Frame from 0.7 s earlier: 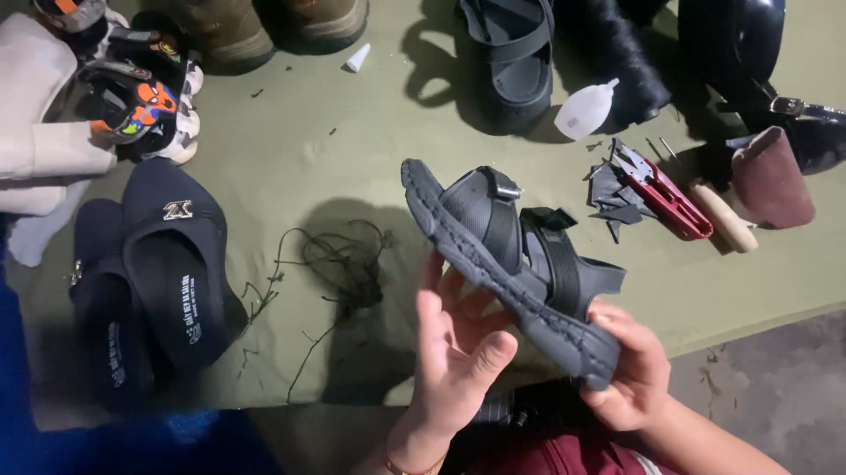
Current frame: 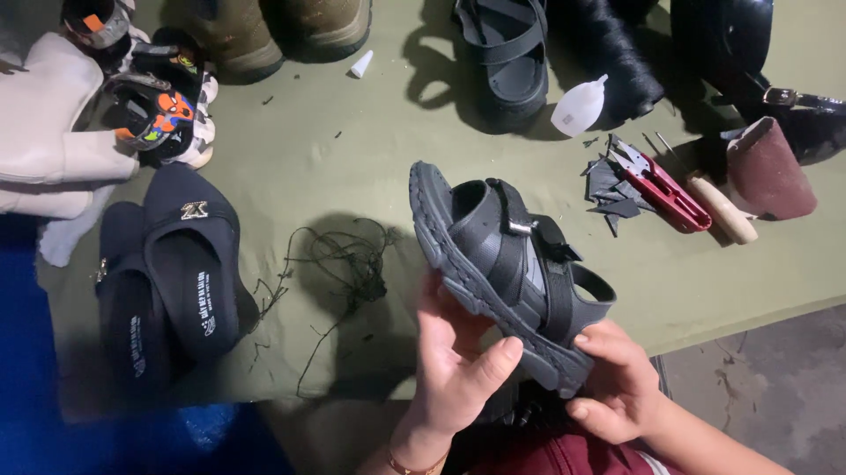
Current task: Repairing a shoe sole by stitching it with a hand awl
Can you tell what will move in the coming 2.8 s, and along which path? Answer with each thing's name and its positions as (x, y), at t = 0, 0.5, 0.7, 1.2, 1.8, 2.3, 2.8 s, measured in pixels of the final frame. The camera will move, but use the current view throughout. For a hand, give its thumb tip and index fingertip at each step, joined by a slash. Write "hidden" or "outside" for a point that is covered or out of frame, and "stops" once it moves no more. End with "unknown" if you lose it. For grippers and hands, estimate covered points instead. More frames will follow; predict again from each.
black strappy sandal: (509, 274) (506, 281) (514, 286) (521, 286) (523, 292) (530, 260) (524, 236)
left hand: (515, 343)/(461, 255) (522, 361)/(457, 267) (527, 368)/(465, 275) (511, 371)/(462, 275) (490, 364)/(457, 280) (455, 301)/(427, 254) (354, 281)/(351, 280)
right hand: (579, 409)/(583, 343) (565, 398)/(561, 306) (571, 399)/(562, 307) (555, 388)/(569, 305) (543, 392)/(571, 310) (520, 389)/(546, 315) (500, 335)/(526, 271)

